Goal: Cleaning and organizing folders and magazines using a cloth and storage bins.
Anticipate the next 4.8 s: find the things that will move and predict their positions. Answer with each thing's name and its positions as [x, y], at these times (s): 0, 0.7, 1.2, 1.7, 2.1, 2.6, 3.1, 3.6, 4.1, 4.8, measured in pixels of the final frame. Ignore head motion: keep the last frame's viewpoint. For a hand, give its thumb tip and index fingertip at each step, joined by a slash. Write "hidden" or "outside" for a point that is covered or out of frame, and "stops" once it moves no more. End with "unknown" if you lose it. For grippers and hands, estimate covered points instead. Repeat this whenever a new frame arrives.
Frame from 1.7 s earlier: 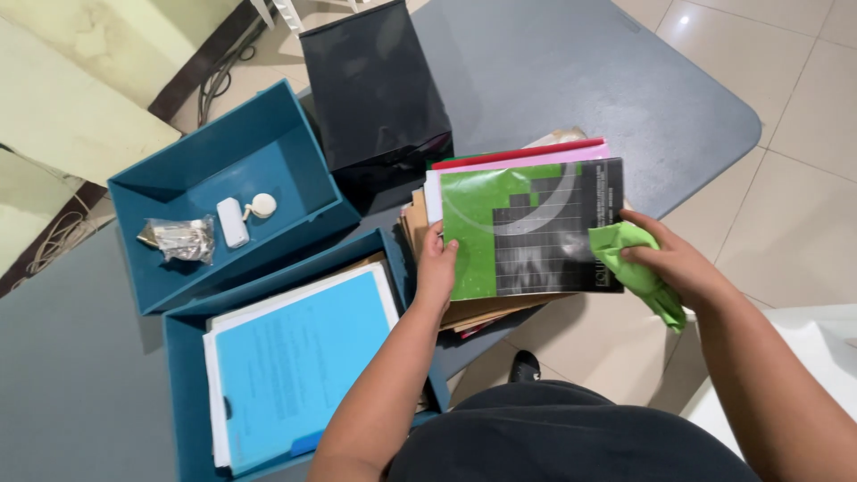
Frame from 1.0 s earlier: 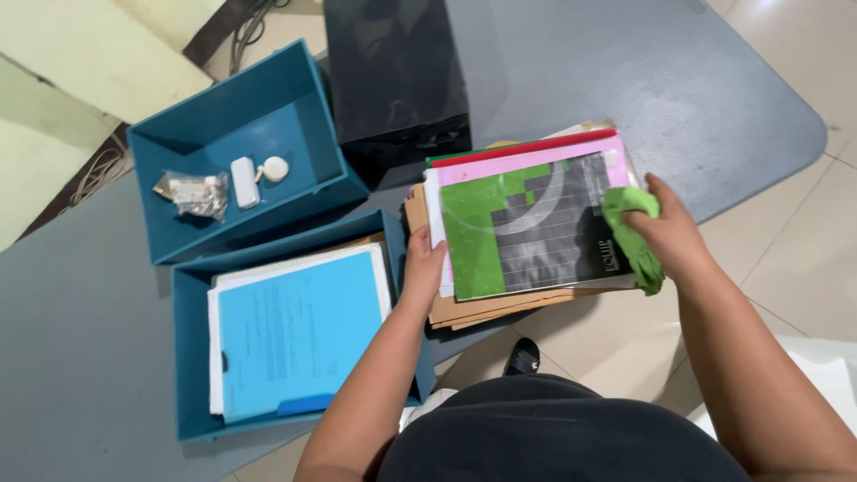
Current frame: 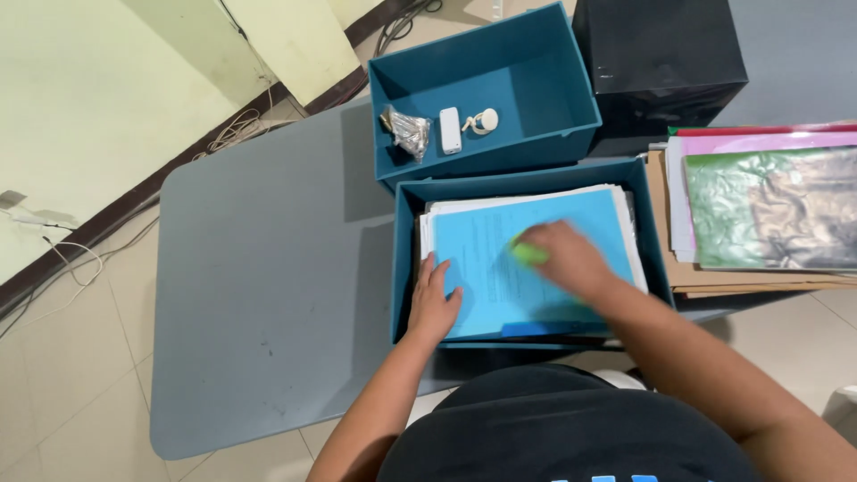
green cleaning cloth: [530, 252] [520, 224] [569, 214] [598, 239] [785, 227] [500, 287] [490, 263] [456, 213] [546, 261] [743, 283]
light blue folder with papers: [530, 264] [530, 264] [530, 264] [531, 254] [590, 165] [530, 241] [536, 239] [533, 244] [528, 241] [609, 196]
left hand: [456, 288]/[442, 260] [449, 284]/[428, 253] [466, 334]/[495, 289] [489, 298]/[518, 274] [462, 249]/[469, 222] [470, 259]/[473, 254] [477, 264]/[477, 258] [476, 270]/[472, 264] [471, 260]/[463, 241] [552, 219]/[544, 190]
right hand: [530, 264]/[519, 246] [531, 245]/[516, 226] [571, 236]/[564, 211] [587, 231]/[589, 206] [831, 216]/[810, 186] [511, 308]/[490, 285] [509, 284]/[485, 260] [474, 231]/[447, 218] [563, 276]/[549, 248] [739, 263]/[721, 221]

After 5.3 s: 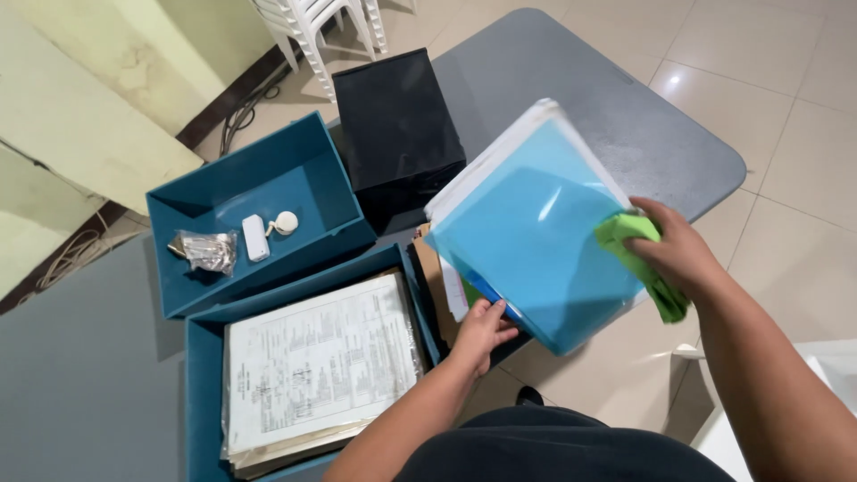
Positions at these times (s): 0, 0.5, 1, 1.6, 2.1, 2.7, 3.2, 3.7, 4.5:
green cleaning cloth: [640, 260] [574, 236] [614, 259] [574, 252] [344, 356] [347, 305] [297, 314] [285, 316] [377, 317]
light blue folder with papers: [542, 230] [526, 250] [520, 248] [531, 246] stops
left hand: [503, 301]/[507, 300] [516, 300]/[515, 297] [467, 291]/[443, 278] [456, 291]/[437, 266] [292, 357]/[271, 337] [249, 402]/[230, 380] [255, 397]/[245, 386] [259, 395]/[247, 379] [261, 391]/[251, 375]
right hand: [627, 243]/[631, 201] [569, 238]/[555, 198] [606, 246]/[614, 209] [564, 240]/[573, 192] [361, 377]/[326, 330] [343, 332]/[337, 309] [309, 336]/[289, 314] [296, 334]/[277, 316] [371, 329]/[375, 295]

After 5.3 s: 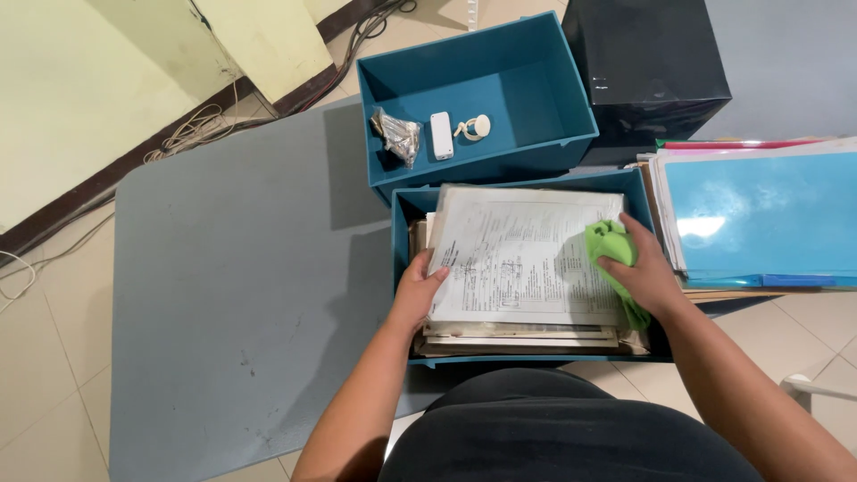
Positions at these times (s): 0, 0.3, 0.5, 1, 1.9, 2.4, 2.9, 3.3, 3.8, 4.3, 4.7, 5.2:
green cleaning cloth: [613, 257] [642, 238] [674, 219] [661, 262] [517, 272] [470, 252] [627, 259] [647, 281] [842, 260] outside [830, 240] [813, 229]
documents in clear plastic sleeves: [526, 257] [522, 238] [527, 211] [519, 259] [528, 266] [530, 264] [529, 261] [510, 233] [649, 220] [757, 228] [739, 232] [747, 225]
left hand: [445, 271]/[440, 251] [427, 261]/[425, 238] [410, 247]/[408, 229] [409, 255]/[429, 247] [433, 271]/[437, 266] [417, 264]/[431, 265] [436, 277]/[430, 262] [404, 253]/[402, 234] [558, 235]/[547, 213] [703, 228]/[676, 204] [709, 269]/[685, 234] [712, 261]/[708, 227]
right hand: [599, 261]/[622, 215] [631, 225]/[663, 179] [675, 207]/[683, 155] [662, 275]/[642, 257] [526, 291]/[503, 276] [484, 273]/[452, 257] [628, 271]/[622, 224] [651, 278]/[635, 220] [847, 248]/[836, 193] outside [839, 269]/[823, 223] [830, 243]/[810, 199]

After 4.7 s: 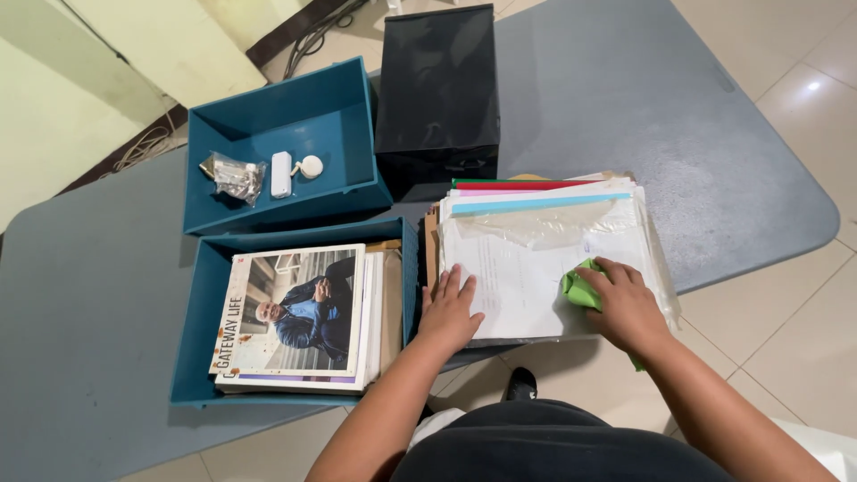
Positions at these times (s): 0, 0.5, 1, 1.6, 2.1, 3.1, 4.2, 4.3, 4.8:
green cleaning cloth: [583, 287] [525, 285] [332, 314] [306, 335] [311, 313] [295, 287] [286, 270] [307, 284] [323, 307]
Gateway Life magazine with seated man on cover: [292, 311] [292, 311] [292, 311] [302, 298] [306, 302] [307, 302] [318, 314] [321, 311] [338, 311]
left hand: [481, 313]/[470, 277] [453, 312]/[452, 278] [266, 318]/[248, 298] [252, 332]/[247, 305] [247, 327]/[238, 309] [247, 331]/[247, 320] [263, 328]/[264, 311] [262, 330]/[262, 313] [275, 333]/[284, 333]
right hand: [589, 315]/[578, 270] [538, 298]/[523, 256] [343, 332]/[323, 298] [306, 363]/[287, 331] [307, 338]/[302, 316] [296, 308]/[290, 283] [288, 263]/[300, 244] [308, 287]/[312, 271] [321, 334]/[323, 295]

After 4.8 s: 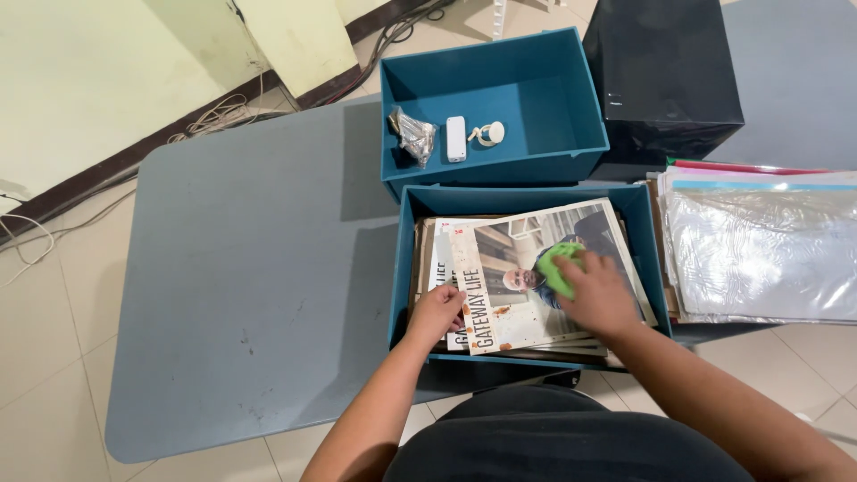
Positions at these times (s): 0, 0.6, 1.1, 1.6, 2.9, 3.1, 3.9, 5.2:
green cleaning cloth: [558, 266] [483, 260] [607, 251] [698, 240] [520, 230] [590, 227] [644, 283] outside
Gateway Life magazine with seated man on cover: [546, 276] [546, 270] [543, 266] [552, 261] [541, 274] [541, 274] [543, 256] [814, 225]
left hand: [464, 294]/[465, 296] [467, 300]/[462, 296] [473, 279]/[466, 258] [457, 256]/[453, 239] [463, 291]/[472, 281] [465, 291]/[473, 280] [462, 281]/[468, 263] [730, 209]/[740, 215]
right hand: [556, 294]/[556, 254] [494, 292]/[484, 256] [597, 249]/[621, 212] [717, 234]/[688, 211] [520, 262]/[502, 228] [577, 255]/[575, 216] [640, 273]/[663, 225] outside

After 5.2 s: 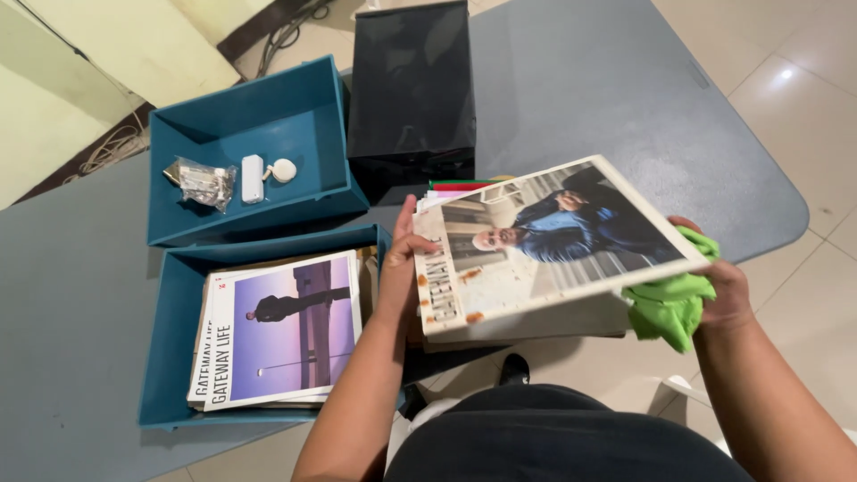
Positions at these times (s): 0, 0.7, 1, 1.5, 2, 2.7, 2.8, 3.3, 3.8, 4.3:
green cleaning cloth: [669, 297] [637, 282] [632, 272] [418, 258] [256, 350] [254, 396] [288, 375] [314, 350] [313, 309] [291, 318]
Gateway Life magazine with seated man on cover: [542, 244] [513, 260] [521, 261] [535, 254] stops
Gateway Life magazine with purple cover: [284, 331] [284, 331] [284, 331] [284, 331] [284, 331] [340, 314] [339, 313] [316, 319] [328, 314] [336, 315]
left hand: [435, 248]/[431, 258] [437, 266]/[421, 248] [438, 267]/[422, 245] [387, 275]/[445, 273] [255, 343]/[260, 323] [243, 343]/[244, 330] [243, 345]/[252, 331] [243, 354]/[256, 338] [250, 351]/[265, 334] [248, 344]/[267, 334]
right hand: [702, 264]/[675, 223] [640, 270]/[616, 241] [638, 263]/[618, 227] [428, 279]/[432, 249] [245, 373]/[248, 321] [266, 415]/[244, 386] [289, 392]/[285, 361] [304, 358]/[323, 323] [326, 337]/[316, 299] [297, 337]/[294, 317]

